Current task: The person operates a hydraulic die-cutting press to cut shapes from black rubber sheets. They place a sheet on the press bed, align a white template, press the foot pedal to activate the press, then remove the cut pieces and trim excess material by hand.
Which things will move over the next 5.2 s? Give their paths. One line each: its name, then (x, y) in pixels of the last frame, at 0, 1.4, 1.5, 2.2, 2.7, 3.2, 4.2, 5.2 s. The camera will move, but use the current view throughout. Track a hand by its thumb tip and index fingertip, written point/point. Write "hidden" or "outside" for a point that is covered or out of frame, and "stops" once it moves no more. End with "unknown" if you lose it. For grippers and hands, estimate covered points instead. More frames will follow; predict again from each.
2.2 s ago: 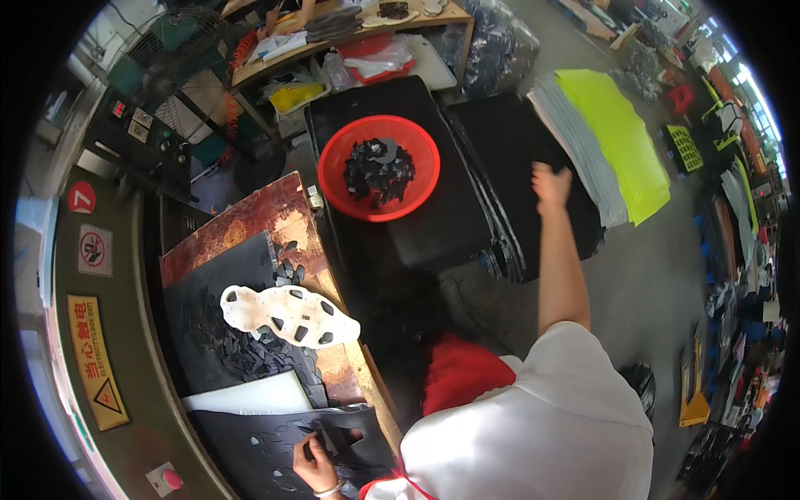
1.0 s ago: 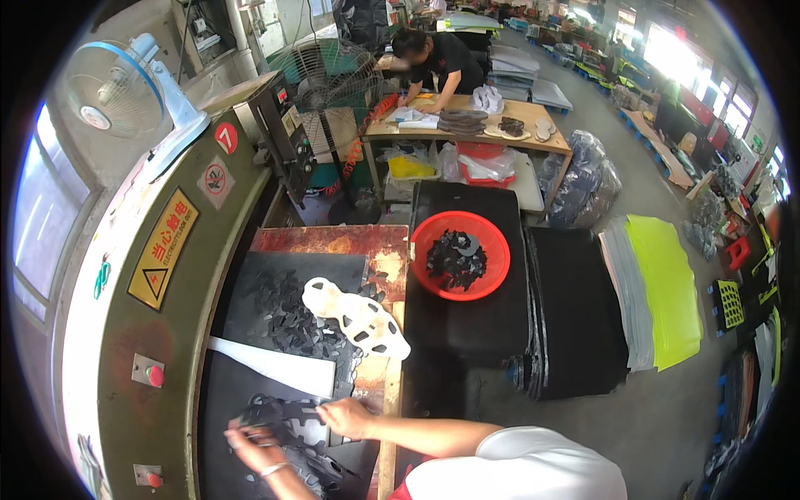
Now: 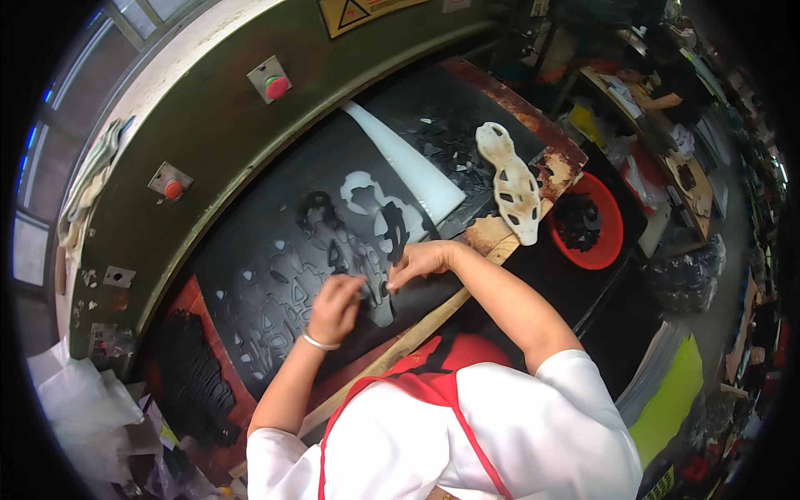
large black rubber sheet: (312, 244) (338, 206) (327, 225) (312, 257) (303, 256) (321, 237) (344, 222) (303, 265)
bunch of black rubber sole cutouts: (328, 237) (307, 239) (243, 219) (275, 276) (320, 284) (285, 275) hidden (264, 320)
left hand: (353, 296)/(360, 282) (254, 201)/(262, 202) (189, 187)/(190, 181) (320, 315)/(328, 296) (311, 285)/(323, 283) (257, 283)/(270, 281) (127, 269)/(120, 250) (243, 323)/(256, 318)
right hand: (386, 291)/(393, 296) (361, 260)/(369, 265) (367, 266)/(372, 267) (374, 314)/(377, 318) (368, 326)/(374, 314) (322, 308)/(342, 297) (326, 333)/(328, 329) (303, 354)/(323, 347)

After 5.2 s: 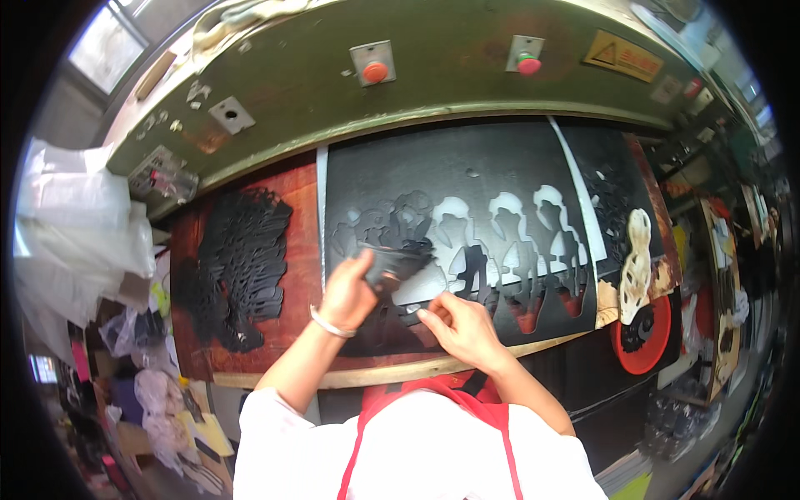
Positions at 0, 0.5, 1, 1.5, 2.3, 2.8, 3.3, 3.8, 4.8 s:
large black rubber sheet: (456, 231) (450, 234) (445, 236) (431, 230) (467, 215) (458, 221) (433, 208) stops
bunch of black rubber sole cutouts: (398, 260) (331, 222) (216, 136) (359, 261) (147, 166) (129, 290) (153, 287) (184, 286) (184, 286)
left hand: (367, 248)/(383, 251) (274, 198)/(294, 197) (203, 181)/(205, 155) (378, 331)/(377, 316) unknown
right hand: (420, 314)/(438, 317) (439, 313)/(446, 320) (419, 349)/(415, 337) (430, 321)/(408, 343) (407, 334)/(423, 327) (458, 358)/(424, 329) (494, 296)/(488, 274) (479, 296)/(476, 283) (445, 307)/(442, 296)

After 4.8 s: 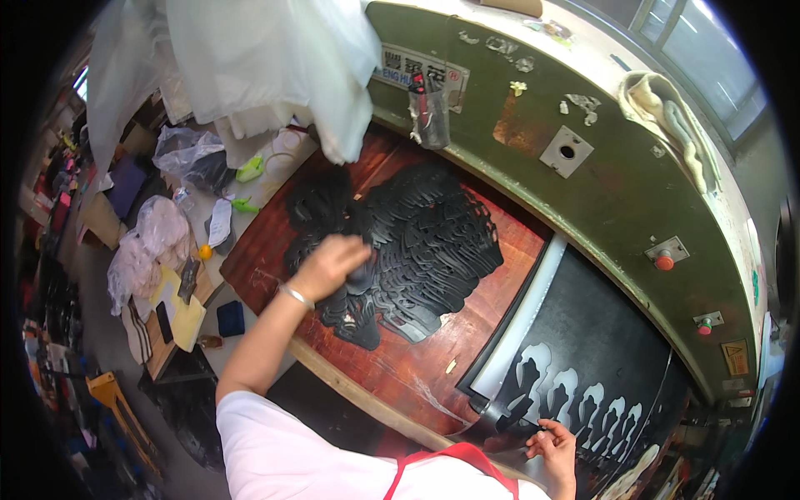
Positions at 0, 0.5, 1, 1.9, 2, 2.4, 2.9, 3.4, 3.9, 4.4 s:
white sole-shaped cutting die: (632, 475) (632, 475) (632, 475) (630, 465) (627, 466) (630, 478) (637, 477) (623, 403) stops
large black rubber sheet: (588, 362) (580, 368) (588, 385) (546, 347) (552, 342) (547, 351) (549, 355) (540, 341) (583, 375) (583, 375)
handful of black rubber scraps: hidden hidden (647, 443) (647, 443) (647, 443) (647, 443) (647, 443) (647, 443) (647, 443) (637, 463)
left hand: (344, 258)/(366, 248) (403, 342)/(412, 320) (499, 378)/(488, 357) (463, 309)/(451, 293) (465, 316)/(456, 299) (455, 329)/(448, 312) (461, 336)/(452, 316) (459, 335)/(454, 316) (609, 365)/(619, 351) (640, 439)/(646, 431)
right hand: (538, 434)/(538, 423) (596, 456)/(606, 453) (598, 448)/(606, 448) (594, 475)/(617, 472) (591, 475)/(616, 472) (604, 490)/(630, 483) outside/(637, 471) (630, 429)/(651, 418) (667, 374)/(673, 368) (629, 462)/(636, 453)

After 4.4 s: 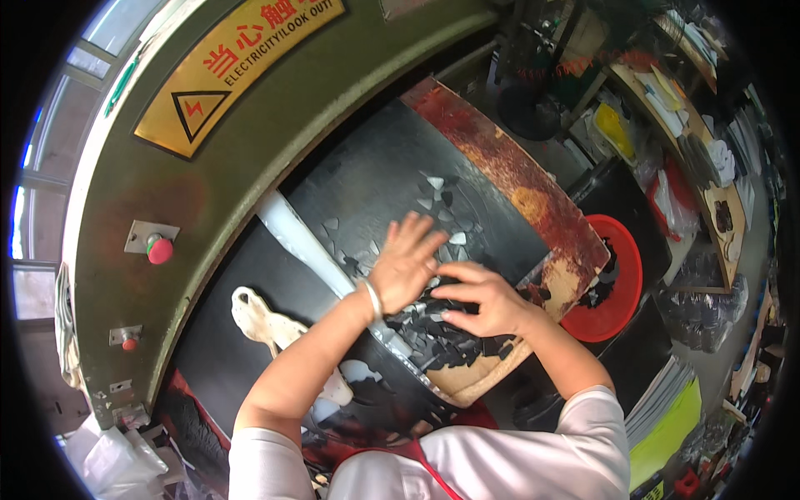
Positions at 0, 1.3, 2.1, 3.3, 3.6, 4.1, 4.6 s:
handful of black rubber scraps: (440, 319) (461, 312) (637, 318) (614, 303) stops
small handful of black rubber scraps: hidden hidden (485, 335) (485, 335) (478, 356) (503, 315) (651, 317)
left hand: (429, 259)/(435, 227) (442, 345)/(437, 285) (618, 331)/(652, 294) (452, 358)/(423, 318) (454, 351)/(433, 307) (496, 324)/(477, 286) (628, 330)/(647, 284)
right hand: (447, 313)/(441, 291) (447, 327)/(460, 289) (643, 319)/(648, 308) (421, 266)/(419, 225) (464, 328)/(463, 297) (486, 308)/(494, 282) (652, 306)/(654, 296)

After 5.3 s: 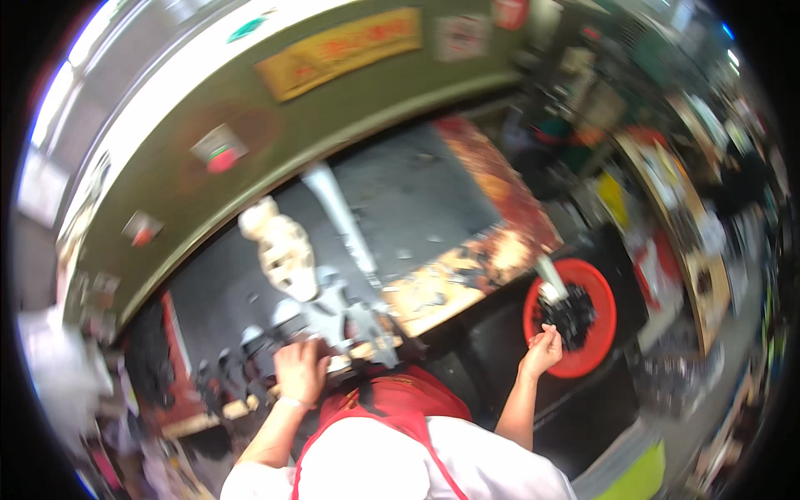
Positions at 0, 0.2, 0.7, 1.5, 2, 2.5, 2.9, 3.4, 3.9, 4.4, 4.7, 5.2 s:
white sole-shaped cutting die: (281, 249) (281, 249) (289, 240) (195, 302) (197, 277) (190, 253) (190, 253) (190, 253) (197, 279) (203, 291) (209, 271) (232, 270)
large black rubber sheet: (256, 287) (258, 299) (214, 304) (200, 294) (211, 273) (215, 248) (212, 245) (228, 250) (201, 280) stops
red wooden sliding press table: (325, 269) (325, 269) (325, 269) (325, 269) (325, 269) (255, 282) (239, 274) (244, 276) (207, 310) stops
black rubber sole cutout: hidden hidden hidden hidden hidden hidden hidden hidden hidden (299, 276) (289, 279) (274, 289)
left hand: (327, 356)/(319, 342) (337, 360)/(328, 353) (262, 364)/(261, 347) (211, 349)/(201, 347) (203, 313)/(201, 316) (195, 312)/(196, 320) (187, 289)/(189, 300) (196, 316)/(197, 323) (200, 326)/(192, 316) (203, 325)/(210, 331) (208, 330)/(208, 340) (209, 336)/(209, 341)
right hand: (553, 327)/(542, 326) (454, 286)/(449, 286) (321, 283)/(300, 233) (205, 334)/(201, 287) (205, 309)/(196, 264) (253, 121)/(282, 92) (285, 144)/(314, 111) (373, 187)/(383, 189) (206, 321)/(192, 279) (201, 325)/(205, 280) (200, 299)/(206, 272) (235, 318)/(217, 275)

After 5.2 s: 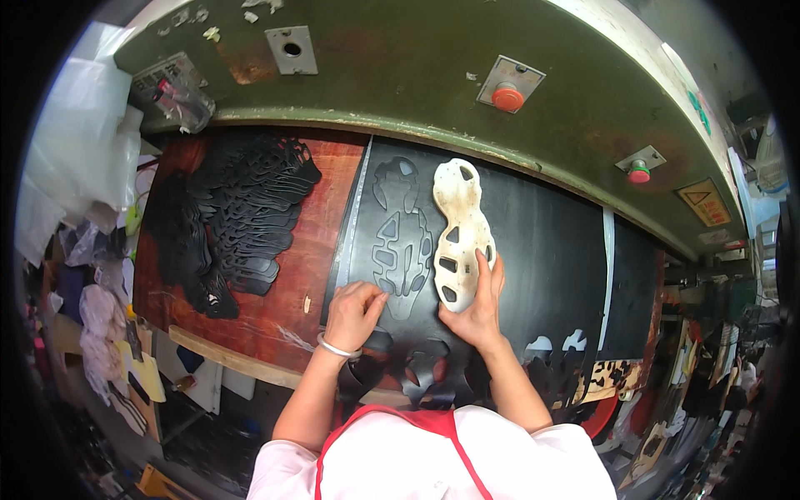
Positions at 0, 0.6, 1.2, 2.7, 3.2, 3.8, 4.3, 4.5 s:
white sole-shaped cutting die: (462, 234) (465, 188) hidden (503, 247) (514, 240) (525, 183) stops
large black rubber sheet: (494, 262) (498, 212) (527, 224) (497, 284) (495, 279) (485, 223) (509, 218) (520, 221)
red wooden sliding press table: (412, 262) (442, 229) (515, 225) (432, 275) (432, 275) (447, 231) (519, 233) (536, 230)
left hand: (386, 295)/(377, 298) (361, 232)/(349, 244) (346, 204)/(340, 211) (466, 315)/(450, 336) (385, 304)/(381, 307) (357, 217)/(350, 229) (335, 192)/(324, 191) (339, 192)/(326, 192)
right hand: (445, 301)/(479, 250) (620, 163)/(655, 182) (596, 251)/(593, 258) (515, 292)/(524, 251) (491, 295)/(532, 252) (618, 159)/(657, 179) (590, 233)/(591, 243) (587, 237)/(585, 246)

